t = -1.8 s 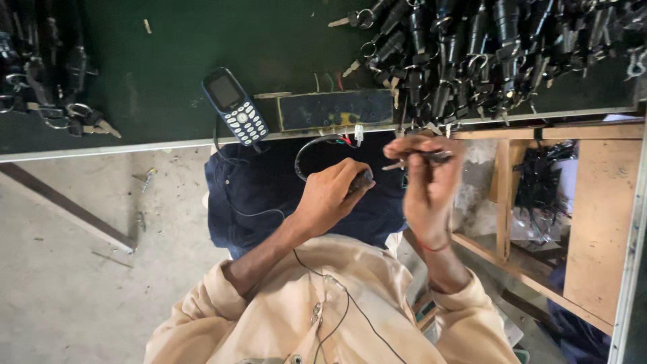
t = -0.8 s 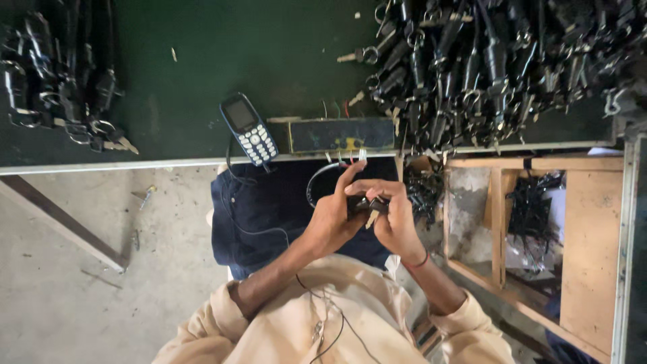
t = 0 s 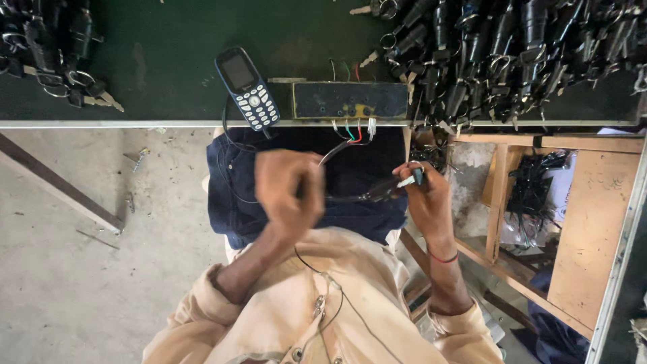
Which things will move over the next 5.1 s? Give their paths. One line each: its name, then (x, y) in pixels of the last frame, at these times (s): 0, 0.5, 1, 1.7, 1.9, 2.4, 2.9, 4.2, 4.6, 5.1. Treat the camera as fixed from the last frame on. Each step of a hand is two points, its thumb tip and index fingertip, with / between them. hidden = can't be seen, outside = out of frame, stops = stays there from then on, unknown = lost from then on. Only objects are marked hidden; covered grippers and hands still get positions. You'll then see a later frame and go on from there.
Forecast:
black ignition switch with cable and coloured wires: (382, 189) (380, 191) (378, 192) (373, 185) (377, 179) (374, 175) (378, 176) stops
pair of black-headed keys on a ring: (416, 177) (410, 182) (407, 182) (401, 174) (402, 168) (399, 168) (408, 154) (407, 156) (405, 158) (407, 169)
left hand: (319, 164)/(316, 154) (339, 129)/(340, 130) (345, 130)/(349, 136) (365, 186)/(359, 156) (384, 194)/(376, 169) (368, 189)/(371, 166) (368, 191)/(373, 172) (389, 187)/(382, 165) (377, 185)/(377, 164) (376, 188)/(375, 166)
right hand: (403, 173)/(399, 171) (398, 175)/(399, 174) (394, 176)/(394, 174) (393, 173)/(390, 169) (392, 167)/(390, 165) (391, 167)/(389, 165) (406, 153)/(396, 162) (402, 157)/(398, 159) (396, 160)/(396, 159) (397, 160)/(398, 164)

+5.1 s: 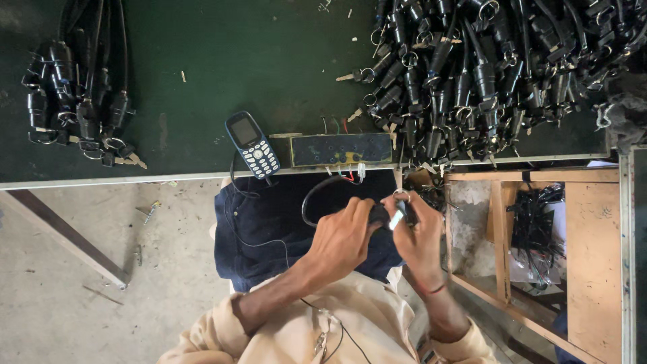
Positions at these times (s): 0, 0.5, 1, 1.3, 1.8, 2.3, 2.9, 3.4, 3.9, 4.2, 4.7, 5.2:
black ignition switch with cable and coloured wires: (377, 214) (400, 217) (394, 232) (374, 241) (354, 230) (362, 233) (360, 243) (356, 250) (355, 254) stops
pair of black-headed keys on a ring: (400, 209) (403, 183) hidden hidden hidden hidden hidden hidden hidden hidden hidden hidden
left hand: (373, 228)/(370, 208) (371, 247)/(388, 196) (385, 247)/(394, 206) (371, 256)/(376, 217) (369, 229)/(360, 193) (355, 241)/(350, 176) (356, 230)/(345, 191) (357, 230)/(335, 188) (360, 222)/(330, 194) (362, 225)/(335, 199) (361, 229)/(338, 199) (357, 255)/(340, 189)
right hand: (390, 202)/(391, 205) (380, 233)/(382, 202) (417, 246)/(413, 221) (404, 243)/(394, 227) (379, 225)/(374, 218) (365, 249)/(384, 211) (377, 239)/(376, 219) (379, 247)/(377, 225) (378, 255)/(377, 227) (378, 259)/(378, 230) (373, 259)/(379, 230) (367, 261)/(378, 232)

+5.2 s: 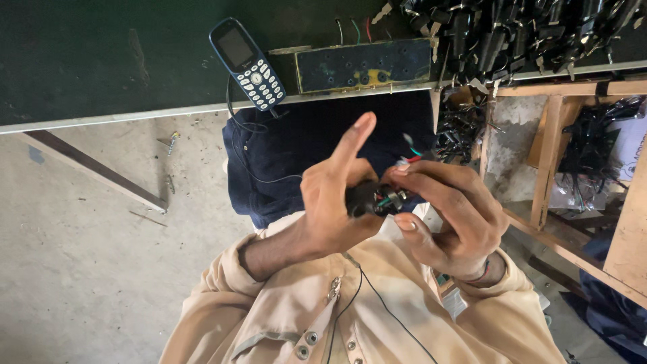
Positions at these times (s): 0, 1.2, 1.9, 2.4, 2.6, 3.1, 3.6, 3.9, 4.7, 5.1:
black ignition switch with cable and coloured wires: (374, 199) (380, 206) (387, 205) (385, 207) (398, 216) (354, 179) (410, 144) (404, 156) (393, 157) (397, 164)
left hand: (381, 194)/(359, 114) (388, 195)/(401, 147) (381, 159)/(352, 142) (385, 162)/(363, 140) (373, 184)/(386, 144) (373, 193)/(365, 137) (350, 150)/(363, 133) (407, 170)/(416, 158) (396, 164)/(405, 160) (399, 172)/(410, 169)
right hand: (393, 206)/(408, 170) (396, 209)/(404, 180) (404, 223)/(406, 177) (408, 217)/(407, 182) (403, 227)/(416, 199) (430, 188)/(439, 163) (530, 178)/(533, 129) (436, 171)/(437, 118) (435, 157)/(442, 125) (432, 145)/(434, 130)

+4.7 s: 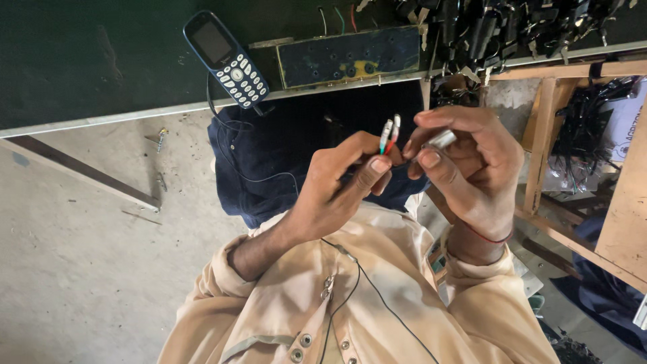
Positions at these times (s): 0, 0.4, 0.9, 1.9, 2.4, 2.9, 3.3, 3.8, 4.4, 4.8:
black ignition switch with cable and coloured wires: (382, 154) (387, 161) (389, 164) (384, 170) (384, 171) (385, 173) (385, 174) (378, 167) (383, 169) (390, 163)
left hand: (386, 161)/(395, 156) (389, 169)/(400, 165) (391, 176)/(396, 161) (385, 176)/(388, 168) (383, 176)/(378, 165) (381, 175)/(383, 166) (377, 175)/(384, 166) (375, 171)/(372, 160) (380, 166)/(378, 160) (388, 159)/(387, 149)
right hand: (425, 153)/(431, 120) (421, 141)/(423, 125) (407, 160)/(426, 138) (407, 160)/(407, 148) (405, 153)/(400, 157) (408, 154)/(411, 158) (409, 155)/(410, 160) (383, 166)/(386, 141) (395, 153)/(398, 147) (397, 149)/(402, 143)

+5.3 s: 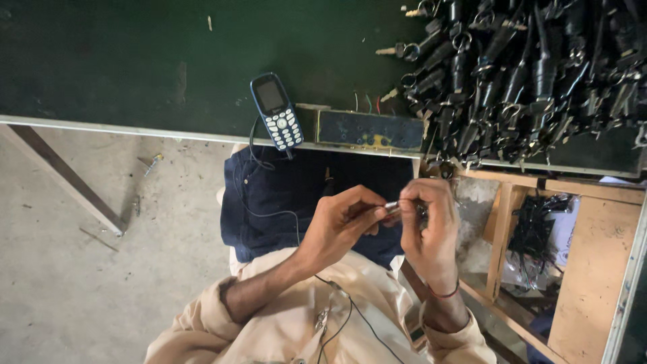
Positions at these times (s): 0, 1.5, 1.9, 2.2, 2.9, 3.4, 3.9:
black ignition switch with cable and coloured wires: (384, 210) (344, 212) (359, 271) (351, 267) (362, 264) (368, 264) (369, 268)
pair of black-headed keys on a ring: hidden hidden (357, 233) (341, 222) (351, 229) (356, 235) (356, 239)
left hand: (383, 210)/(385, 206) (382, 265)/(387, 261) outside outside (365, 347)/(364, 348) (367, 344)/(358, 348) (361, 340)/(352, 344)
right hand: (402, 199)/(408, 193) (385, 269)/(398, 259) outside outside outside outside/(417, 355) outside/(419, 346)

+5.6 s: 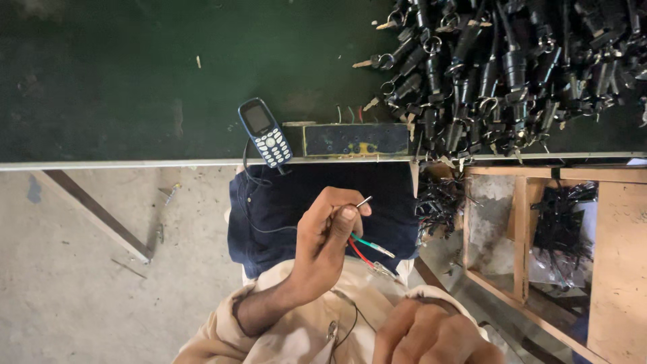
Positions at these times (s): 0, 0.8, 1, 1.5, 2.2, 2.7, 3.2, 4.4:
black ignition switch with cable and coloured wires: (352, 238) (331, 233) (330, 234) (331, 236) (332, 236) (329, 234) (328, 237) (332, 192)
small wire terminal with clear sleeve: hidden (397, 155) (394, 158) (388, 172) (381, 185) (422, 160) (373, 94) hidden
left hand: (351, 209)/(362, 207) (331, 205)/(342, 204) (332, 204)/(343, 204) (333, 207)/(344, 207) (335, 210)/(346, 210) (334, 208)/(343, 207) (333, 208)/(343, 207) (309, 157)/(317, 143)

